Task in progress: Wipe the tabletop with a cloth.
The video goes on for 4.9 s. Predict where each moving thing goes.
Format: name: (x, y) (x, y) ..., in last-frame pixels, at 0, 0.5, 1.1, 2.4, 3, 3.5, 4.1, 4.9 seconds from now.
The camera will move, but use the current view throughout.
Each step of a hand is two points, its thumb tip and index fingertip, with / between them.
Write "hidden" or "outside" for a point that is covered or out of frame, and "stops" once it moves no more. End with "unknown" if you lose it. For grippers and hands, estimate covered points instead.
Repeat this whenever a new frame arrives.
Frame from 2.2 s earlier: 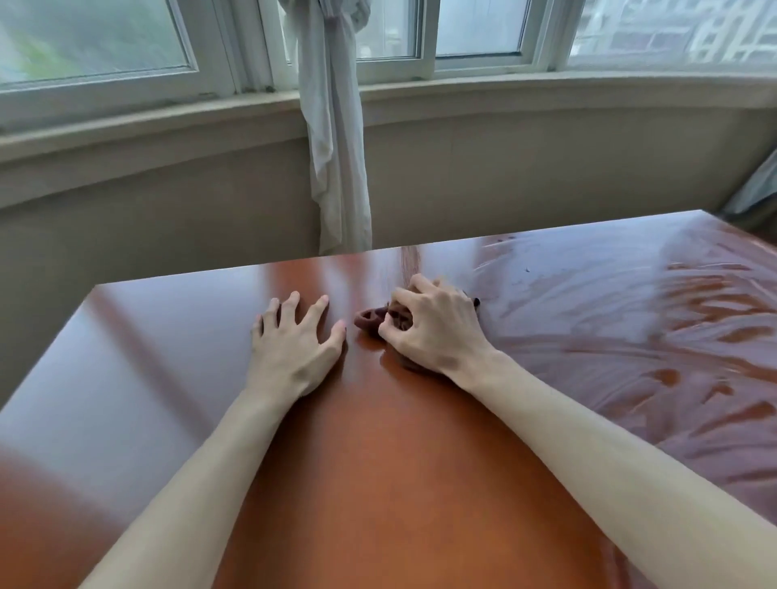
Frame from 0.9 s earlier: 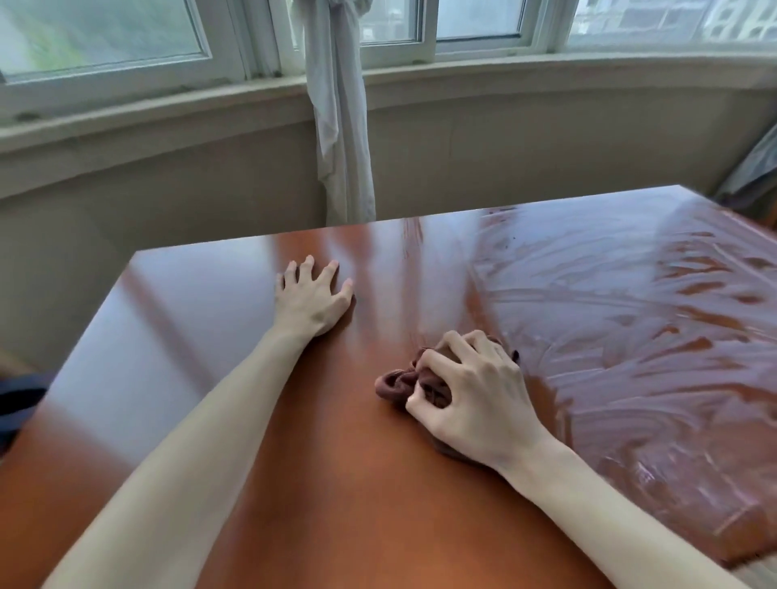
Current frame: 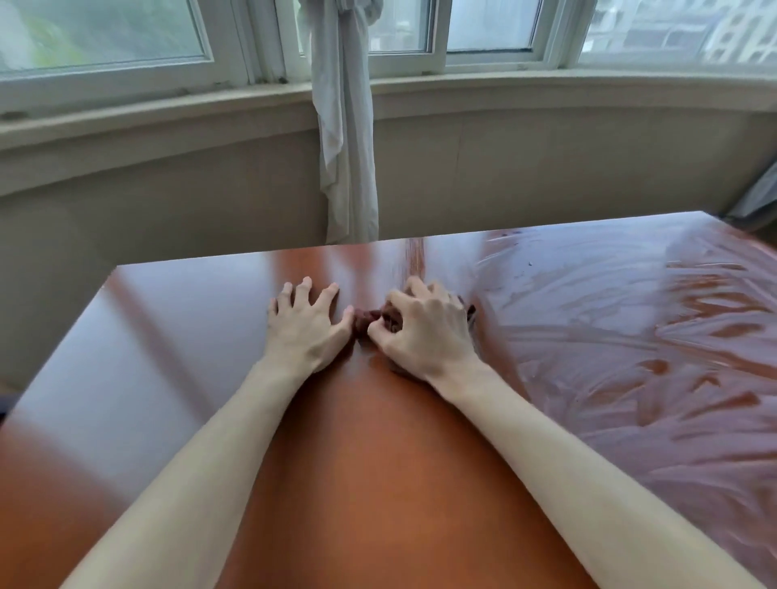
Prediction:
dark brown cloth: (407, 327) (324, 292) (310, 374) (316, 461) (347, 244) (407, 475) (431, 236) (446, 317)
left hand: (350, 311)/(334, 286) (241, 337)/(235, 314) (246, 341)/(236, 312) (242, 340)/(234, 313) (240, 338)/(234, 309) (334, 344)/(330, 312) (358, 347)/(351, 312) (358, 349)/(352, 318)
right hand: (377, 323)/(394, 322) (290, 294)/(312, 291) (276, 376)/(300, 368) (291, 472)/(305, 451) (319, 236)/(336, 238) (385, 481)/(394, 462) (405, 229)/(418, 230) (418, 311)/(435, 313)

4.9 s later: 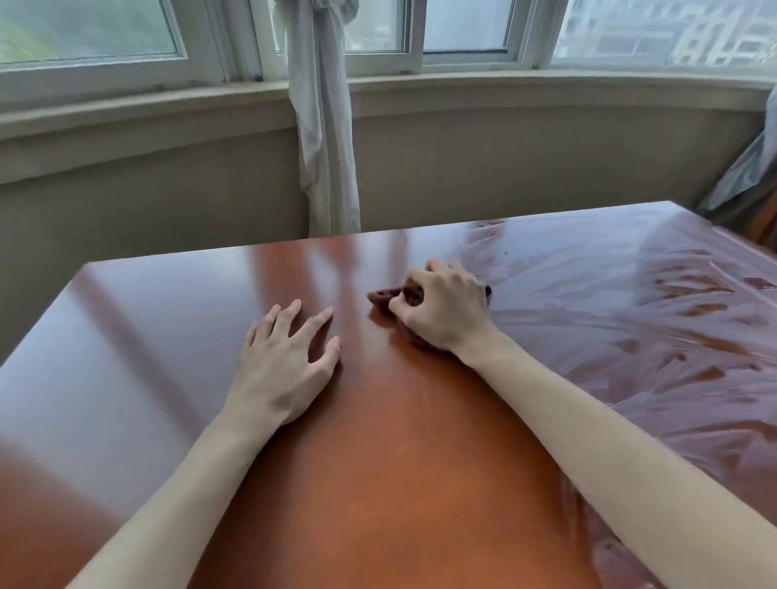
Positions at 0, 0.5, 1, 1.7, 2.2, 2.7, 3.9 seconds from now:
dark brown cloth: (422, 305) (415, 277) (525, 531) (177, 525) (222, 513) outside outside
left hand: (335, 339)/(329, 309) (335, 334)/(328, 308) outside/(250, 557) (36, 588)/(54, 512) (50, 574)/(59, 501) outside outside
right hand: (395, 299)/(412, 301) (386, 274)/(403, 275) (465, 528)/(481, 500) (112, 553)/(161, 512) (168, 529)/(205, 491) outside outside/(360, 544)

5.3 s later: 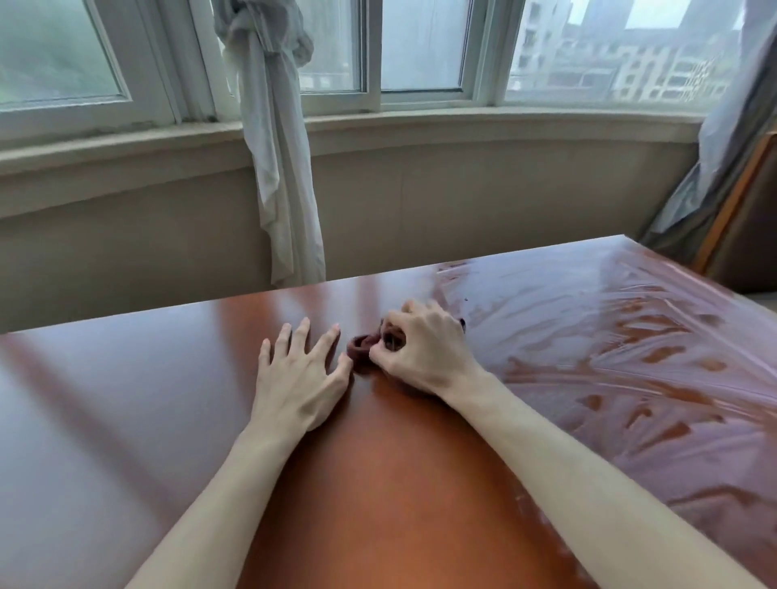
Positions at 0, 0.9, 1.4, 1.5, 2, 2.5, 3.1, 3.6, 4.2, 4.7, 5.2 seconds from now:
dark brown cloth: (401, 346) (400, 324) (412, 348) (401, 306) (415, 376) (407, 330) (415, 412) (402, 330) (404, 393) (403, 317) (404, 351)
right hand: (377, 346)/(391, 343) (376, 316)/(392, 321) (381, 347)/(399, 347) (375, 302)/(389, 305) (388, 370)/(399, 371) (376, 325)/(396, 326) (388, 409)/(398, 403) (372, 326)/(389, 328) (377, 393)/(392, 390) (374, 314)/(391, 317) (377, 348)/(392, 348)

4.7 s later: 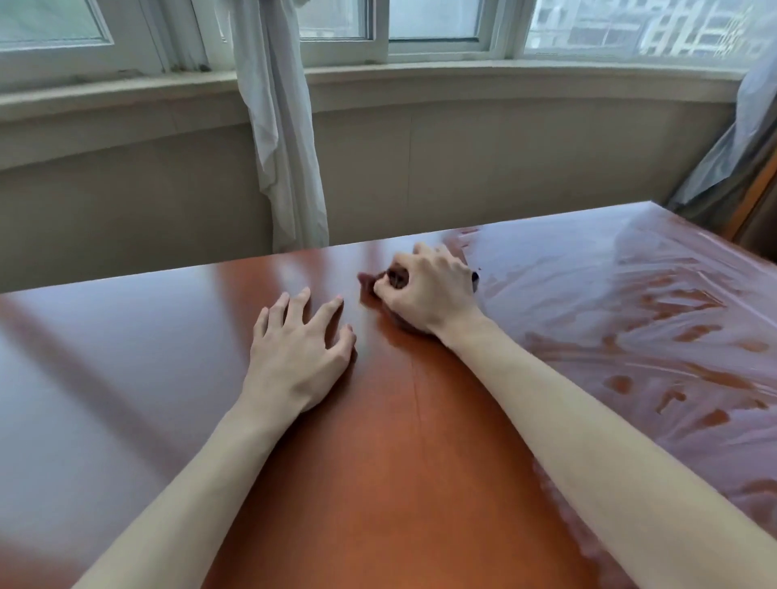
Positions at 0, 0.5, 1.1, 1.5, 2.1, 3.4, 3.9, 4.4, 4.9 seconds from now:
dark brown cloth: (413, 287) (413, 324) (488, 547) outside outside outside (361, 556) (330, 298) (333, 378)
left hand: (346, 327)/(339, 295) (338, 323)/(332, 292) outside outside outside outside outside (228, 411)/(220, 362) (224, 416)/(216, 365)
right hand: (380, 283)/(399, 286) (383, 320)/(400, 320) (435, 551)/(454, 518) outside outside outside (276, 559)/(320, 520) (292, 295)/(312, 289) (286, 379)/(317, 372)

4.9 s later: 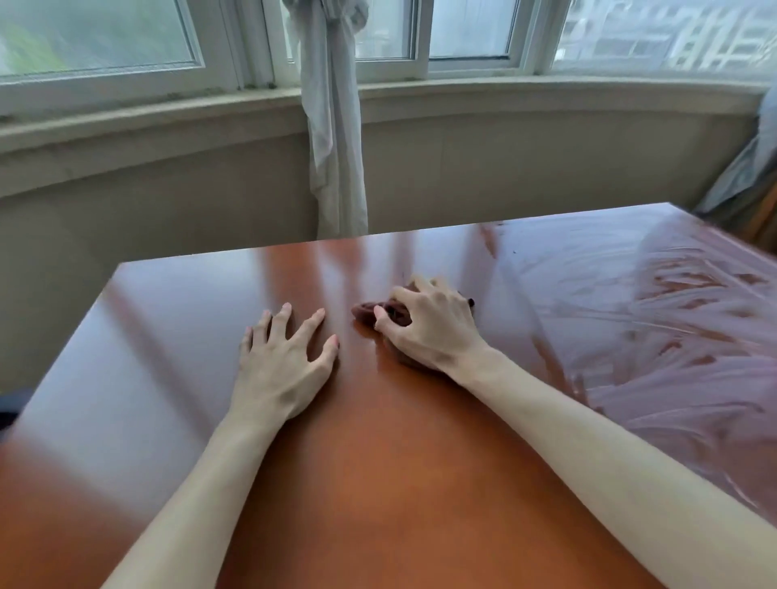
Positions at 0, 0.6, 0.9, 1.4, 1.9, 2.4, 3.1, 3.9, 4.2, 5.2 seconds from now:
dark brown cloth: (408, 318) (430, 248) (428, 249) (357, 383) (339, 241) (317, 426) (300, 276) (344, 243) (320, 329) (590, 548)
left hand: (332, 340)/(320, 309) (331, 339)/(320, 308) (332, 337)/(320, 306) (300, 336)/(285, 308) (295, 338)/(278, 305) (276, 345)/(269, 313) (244, 342)/(243, 312) (241, 343)/(242, 311) (248, 344)/(243, 315) (495, 501)/(476, 430)
right hand: (377, 315)/(394, 316) (406, 240)/(416, 242) (405, 241)/(416, 246) (327, 385)/(344, 377) (315, 238)/(329, 240) (288, 436)/(304, 421) (273, 277)/(292, 277) (315, 238)/(331, 240) (286, 335)/(308, 333) (561, 554)/(562, 525)

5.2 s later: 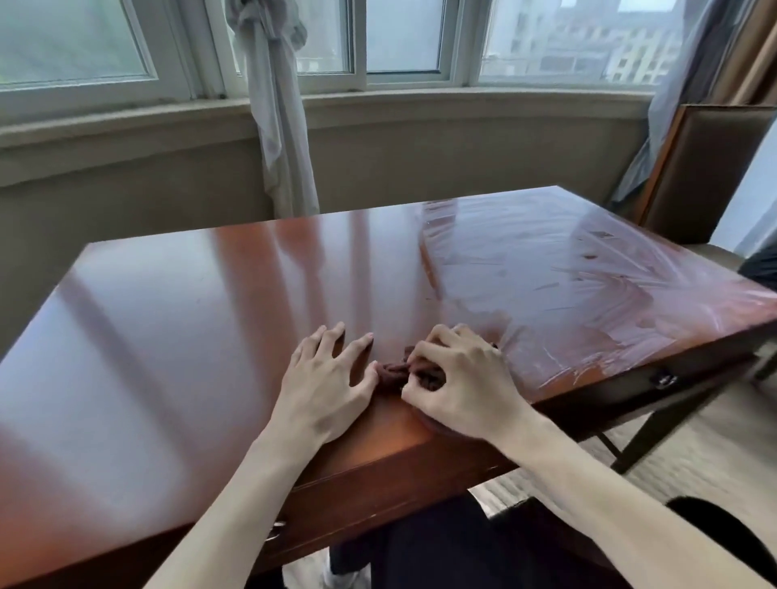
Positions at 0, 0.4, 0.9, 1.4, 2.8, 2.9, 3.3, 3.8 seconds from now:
dark brown cloth: (431, 378) (392, 390) (404, 379) (309, 462) (480, 356) (450, 395) (451, 387) (455, 363)
left hand: (376, 362)/(372, 329) (347, 399)/(341, 348) (289, 528)/(283, 411) (278, 519)/(269, 420) (401, 462)/(385, 383) stops
right hand: (409, 379)/(418, 371) (368, 388)/(375, 379) (377, 371)/(382, 363) (278, 473)/(288, 451) (445, 346)/(456, 340) (424, 390)/(430, 380) (423, 379)/(430, 371) (420, 362)/(439, 346)

